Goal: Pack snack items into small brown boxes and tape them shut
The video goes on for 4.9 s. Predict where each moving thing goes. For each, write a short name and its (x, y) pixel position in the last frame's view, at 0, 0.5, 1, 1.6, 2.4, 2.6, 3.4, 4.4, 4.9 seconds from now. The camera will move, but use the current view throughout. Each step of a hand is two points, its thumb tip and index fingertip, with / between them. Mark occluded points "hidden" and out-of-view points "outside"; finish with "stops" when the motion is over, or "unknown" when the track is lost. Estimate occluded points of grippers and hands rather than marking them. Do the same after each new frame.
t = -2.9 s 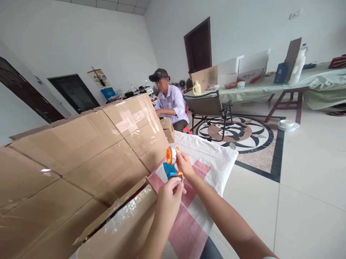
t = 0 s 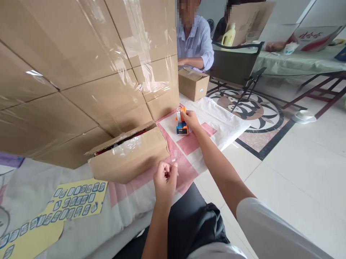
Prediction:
strip of clear tape: (172, 160) (169, 170) (159, 168) (157, 167) (151, 172) (152, 167) (135, 183) (104, 145) (119, 143)
left hand: (174, 163)/(167, 175) (173, 171)/(166, 183) (162, 172)/(157, 185) (161, 175)/(155, 186) (149, 183)/(141, 195) (148, 185)/(140, 197) (142, 189)/(135, 201) (117, 155)/(111, 146) (125, 153)/(116, 148)
right hand: (180, 111)/(185, 116) (171, 155)/(172, 171) (156, 161)/(157, 158) (157, 167)/(158, 160) (149, 159)/(156, 154) (149, 152)/(156, 148) (127, 180)/(133, 181) (89, 137)/(99, 136) (110, 135)/(119, 137)

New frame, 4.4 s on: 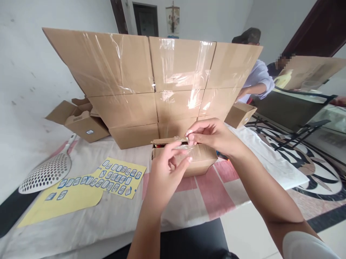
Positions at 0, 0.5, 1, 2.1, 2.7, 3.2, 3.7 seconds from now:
small brown cardboard box: (189, 157) (186, 154) (189, 155) (179, 156) (185, 161) (291, 161) hidden
strip of clear tape: (185, 145) (183, 146) (182, 148) (181, 150) (183, 151) (303, 144) hidden
left hand: (187, 157)/(182, 147) (184, 156)/(178, 149) (184, 155)/(182, 149) (189, 174)/(185, 158) (188, 188)/(189, 174) (180, 201)/(186, 198) (188, 186)/(192, 188)
right hand: (188, 136)/(187, 137) (182, 137)/(183, 141) (179, 140)/(181, 142) (177, 139)/(184, 140) (205, 186)/(213, 147) (302, 180)/outside (233, 131)/(244, 123)

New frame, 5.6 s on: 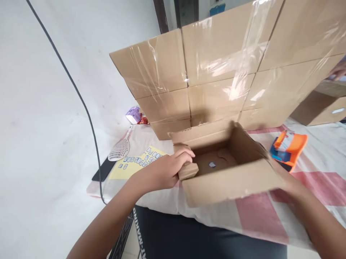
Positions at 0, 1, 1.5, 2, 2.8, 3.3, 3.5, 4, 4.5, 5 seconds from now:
orange and blue tape dispenser: (288, 150) (288, 150) (288, 150) (288, 150) (288, 150) (288, 150) (288, 150) (288, 150) (288, 150) (270, 161)
small brown cardboard box: (222, 164) hidden hidden (201, 147) (201, 140) (203, 139) (206, 139) (206, 141) (207, 141) (208, 143)
purple snack packet: (134, 115) (135, 111) (156, 116) (231, 136) hidden hidden hidden hidden hidden hidden
left hand: (172, 175)/(189, 169) (140, 121)/(137, 118) unknown

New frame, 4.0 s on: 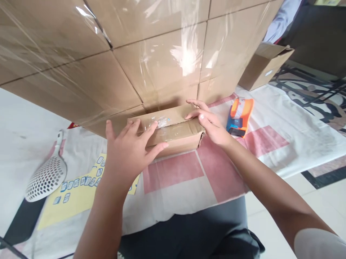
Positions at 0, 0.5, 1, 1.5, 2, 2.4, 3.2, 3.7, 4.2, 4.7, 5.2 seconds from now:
orange and blue tape dispenser: (240, 117) (240, 117) (233, 131) (220, 144) (221, 141) (226, 139) (232, 141) (229, 144) (228, 141) (226, 138) (226, 138)
strip of clear tape: hidden hidden hidden hidden hidden hidden (223, 166) (223, 169) (223, 160) (216, 169) (201, 148)
left hand: (164, 141)/(157, 124) (177, 138)/(163, 123) (203, 159)/(205, 158) (219, 162)/(220, 162) (219, 170)/(219, 172) (224, 170)/(218, 173) (223, 173)/(222, 178) (224, 171)/(223, 178) (221, 168)/(220, 176) (220, 169)/(217, 171) (206, 157)/(204, 146)
right hand: (200, 115)/(186, 122) (267, 106)/(274, 98) (238, 120)/(239, 127) (225, 138)/(226, 145) (226, 135)/(228, 141) (232, 132)/(232, 141) (243, 122)/(242, 134) (235, 123)/(239, 136) unknown

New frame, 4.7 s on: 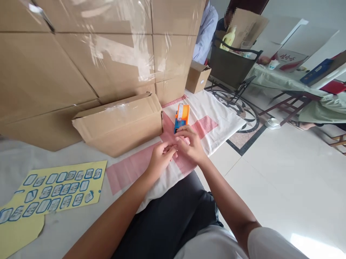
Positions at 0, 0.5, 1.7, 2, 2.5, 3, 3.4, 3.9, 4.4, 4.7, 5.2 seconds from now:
small brown cardboard box: (120, 124) (120, 124) (130, 116) (133, 116) stops
yellow sheet of labels: (62, 187) (62, 187) (62, 187) (62, 187) (70, 189) (77, 198) (71, 202) (70, 221) (76, 179) (82, 174) (94, 180)
strip of clear tape: (176, 146) (161, 127) (126, 109) stops
small blue-edged white label sticker: hidden hidden hidden hidden hidden hidden hidden (47, 219) (48, 214) (98, 183) (165, 124)
left hand: (179, 145)/(177, 148) (165, 134)/(163, 129) (139, 134)/(143, 119) (22, 174)/outside (62, 188)/(18, 189) (69, 204)/(30, 203) (66, 210)/(39, 205) (51, 225)/(58, 219) (40, 219)/(40, 218) (95, 188)/(98, 186) (147, 158)/(138, 148)
right hand: (178, 135)/(177, 137) (160, 121)/(161, 126) (130, 99)/(132, 76) (131, 85)/(135, 68) (89, 143)/(83, 142) (79, 188)/(75, 182) (73, 192)/(95, 187) (77, 212)/(90, 217) (79, 173)/(79, 176) (102, 166)/(108, 175) (166, 124)/(171, 130)

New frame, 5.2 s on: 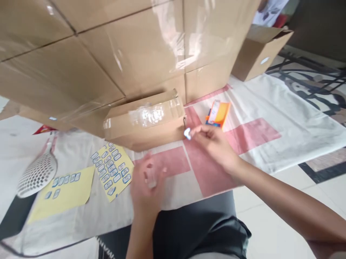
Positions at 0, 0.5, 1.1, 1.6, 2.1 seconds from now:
small brown cardboard box: (145, 121) (152, 119) hidden hidden (136, 132)
strip of clear tape: (146, 115) (143, 120) hidden hidden (127, 134)
small blue-edged white label sticker: (188, 133) (188, 114) (187, 120) (189, 124) (180, 133)
left hand: (162, 167)/(153, 156) (138, 148)/(125, 127) unknown
right hand: (188, 133)/(194, 141) (187, 109)/(192, 122) (185, 115)/(191, 127) (186, 118)/(192, 133) (174, 134)/(182, 144)

